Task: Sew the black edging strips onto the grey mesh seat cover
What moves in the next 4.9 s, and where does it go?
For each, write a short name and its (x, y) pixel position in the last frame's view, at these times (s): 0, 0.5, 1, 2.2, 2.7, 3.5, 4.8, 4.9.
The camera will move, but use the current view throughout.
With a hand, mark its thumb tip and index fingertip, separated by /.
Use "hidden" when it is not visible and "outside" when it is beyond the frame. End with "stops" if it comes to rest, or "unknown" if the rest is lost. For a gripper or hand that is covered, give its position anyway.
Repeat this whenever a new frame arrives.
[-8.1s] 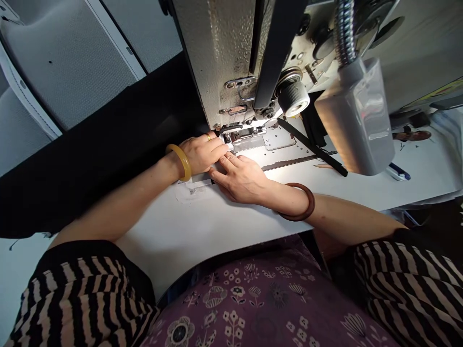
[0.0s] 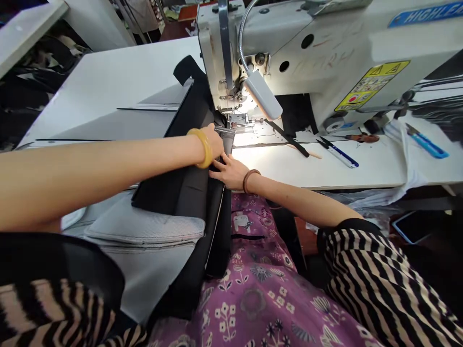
grey mesh seat cover with black edging: (174, 188) (149, 194) (178, 186) (175, 173) (174, 177) (176, 173) (178, 177) (181, 171)
right hand: (222, 178)/(207, 173) (227, 170)/(207, 167) (227, 176)/(209, 176) (217, 163)/(209, 164) (220, 163)/(211, 165) (229, 169)/(229, 173) (233, 172)/(232, 177) (231, 167)/(230, 172)

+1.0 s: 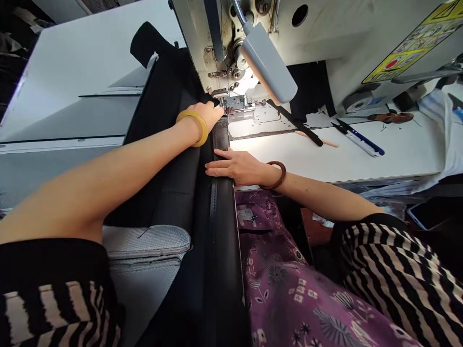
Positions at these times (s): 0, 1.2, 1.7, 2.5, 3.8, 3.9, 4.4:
grey mesh seat cover with black edging: (170, 188) (164, 174) (163, 179) (165, 175) (169, 178) (171, 172) (171, 165)
left hand: (212, 122)/(215, 116) (215, 120)/(213, 123) (217, 124)/(215, 128) (219, 127)/(220, 129) (224, 124)/(219, 127) (231, 131)/(221, 126) (215, 131)/(216, 136)
right hand: (225, 173)/(205, 174) (212, 159)/(203, 160) (216, 159)/(206, 161) (227, 165)/(227, 169) (231, 167)/(231, 173) (229, 162)/(228, 168) (230, 144)/(232, 143)

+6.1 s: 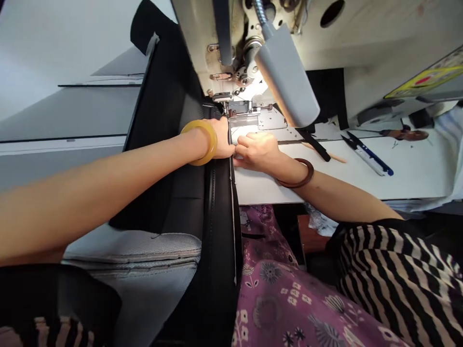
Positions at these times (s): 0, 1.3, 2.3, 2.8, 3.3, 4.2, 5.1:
grey mesh seat cover with black edging: (170, 183) (164, 181) (168, 175) (171, 171) (178, 152) (178, 146) (173, 155)
right hand: (231, 156)/(238, 152) (236, 143)/(242, 145) unknown

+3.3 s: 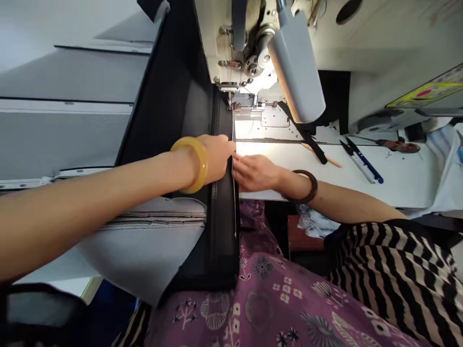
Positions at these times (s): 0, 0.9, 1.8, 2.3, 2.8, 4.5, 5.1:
grey mesh seat cover with black edging: (177, 140) (178, 133) (172, 142) (168, 142) (173, 144) (173, 121) (172, 112)
right hand: (233, 174)/(233, 171) (226, 199)/(232, 202) (228, 189)/(230, 193) (228, 191)/(229, 197) (229, 195)/(231, 201) (229, 154)/(224, 158) (231, 187)/(230, 193)

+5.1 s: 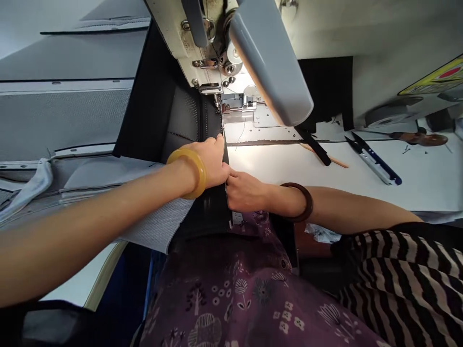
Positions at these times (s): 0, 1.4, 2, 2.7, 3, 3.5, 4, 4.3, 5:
grey mesh seat cover with black edging: (156, 120) (147, 103) (154, 105) (152, 85) (149, 83) (150, 72) (145, 74) (132, 74) (137, 78)
left hand: (224, 164)/(219, 138) (226, 189)/(231, 156) (214, 182)/(226, 168) (213, 166)/(224, 157) (214, 157)/(225, 149) (211, 143)/(223, 141) (199, 155)/(194, 129) (161, 169)/(117, 160) (202, 150)/(217, 135)
right hand: (226, 195)/(226, 200) (216, 180)/(213, 183) (221, 190)/(222, 193) (217, 175)/(219, 178) (218, 166)/(219, 169) (216, 153)/(217, 156) (224, 147)/(218, 147) (224, 147)/(215, 144) (210, 158)/(208, 160)

